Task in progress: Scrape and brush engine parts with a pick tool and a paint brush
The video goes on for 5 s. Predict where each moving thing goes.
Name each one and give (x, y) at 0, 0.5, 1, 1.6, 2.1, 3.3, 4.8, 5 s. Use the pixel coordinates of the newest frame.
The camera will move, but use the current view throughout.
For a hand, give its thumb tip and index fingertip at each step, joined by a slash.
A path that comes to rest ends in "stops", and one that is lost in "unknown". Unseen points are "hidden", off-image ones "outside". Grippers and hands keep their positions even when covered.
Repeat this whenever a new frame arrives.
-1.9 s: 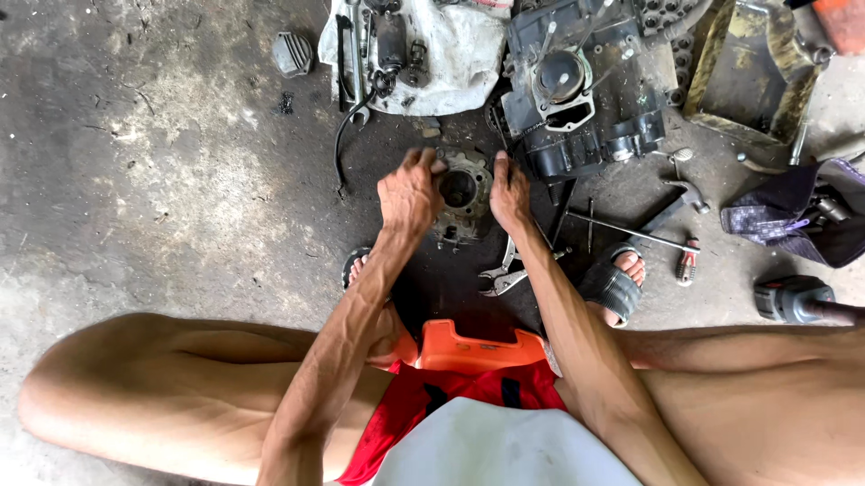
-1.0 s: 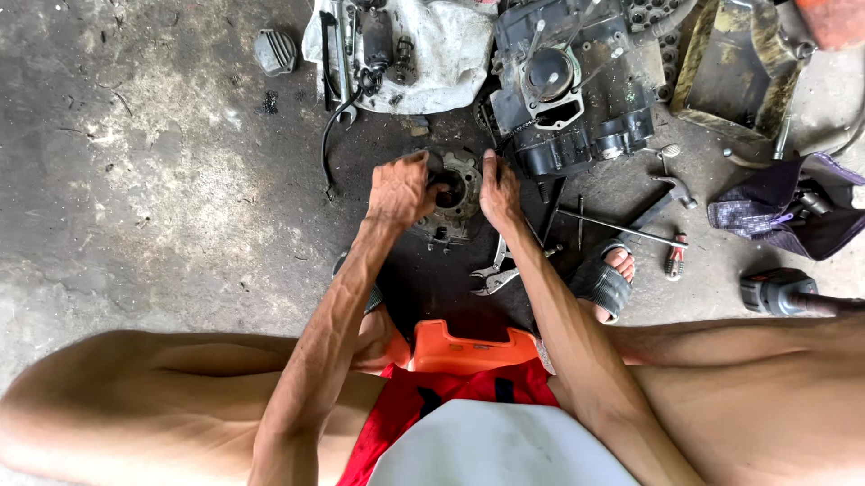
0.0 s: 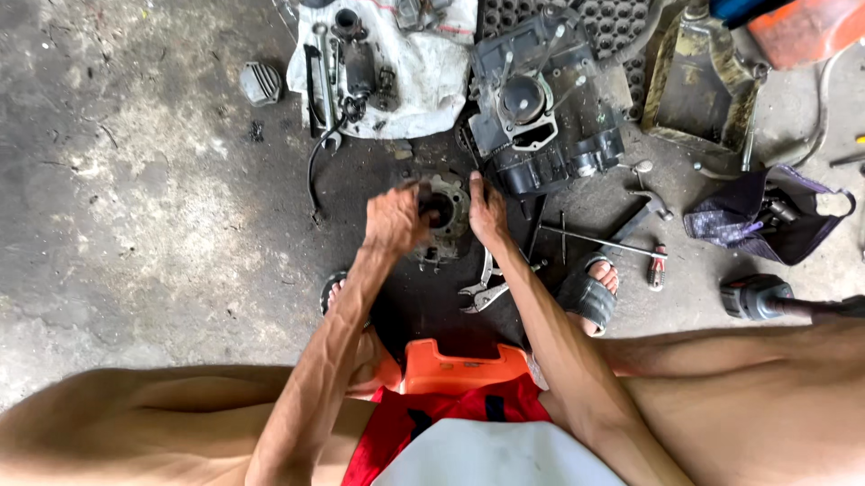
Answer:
grey metal cylinder head: (441, 219) (441, 218) (439, 218) (433, 219) (430, 217) stops
small dark paint brush: (427, 203) (428, 204) (426, 194) (415, 187) (398, 182) (433, 210) (431, 212) (447, 197)
left hand: (429, 217)/(427, 204) (441, 219)/(432, 210) (427, 214)/(428, 192) (415, 201)/(410, 185) (388, 189)/(387, 181) (393, 197)/(386, 189) (387, 202)/(386, 195) (387, 202)/(386, 195)
right hand: (472, 174)/(467, 181) (471, 174)/(469, 178) (468, 177)/(466, 182) (465, 176)/(468, 182) (469, 178)/(464, 190) (418, 216)/(418, 207) (417, 206)/(419, 206) (427, 199)/(429, 197)

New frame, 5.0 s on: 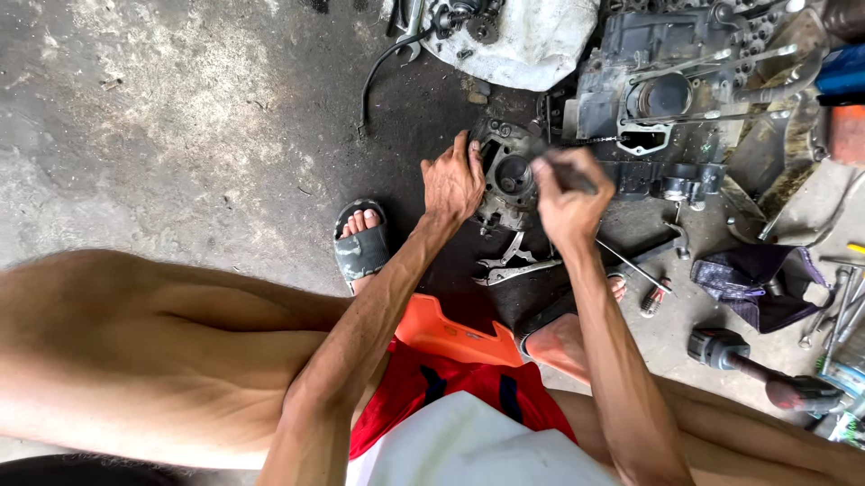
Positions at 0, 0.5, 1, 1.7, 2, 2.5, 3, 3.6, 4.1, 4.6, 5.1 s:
small dark paint brush: (565, 173) (539, 190) (584, 237) (556, 224) (554, 227) (549, 234) (541, 246) stops
thin metal pick tool: hidden hidden (549, 223) (549, 223) (546, 221) (582, 191) (538, 171) (522, 178) (514, 181) stops
left hand: (474, 147)/(469, 137) (476, 146)/(469, 136) (476, 144)/(467, 135) (479, 143)/(473, 133) (480, 144)/(474, 134) (490, 128)/(476, 140) stops
right hand: (532, 165)/(539, 164) (515, 177)/(523, 174) (561, 249)/(569, 241) (540, 226)/(553, 219) (533, 226)/(545, 220) (567, 196)/(565, 189) (541, 181)/(542, 170) (527, 189)/(532, 185) (524, 189)/(533, 197) stops

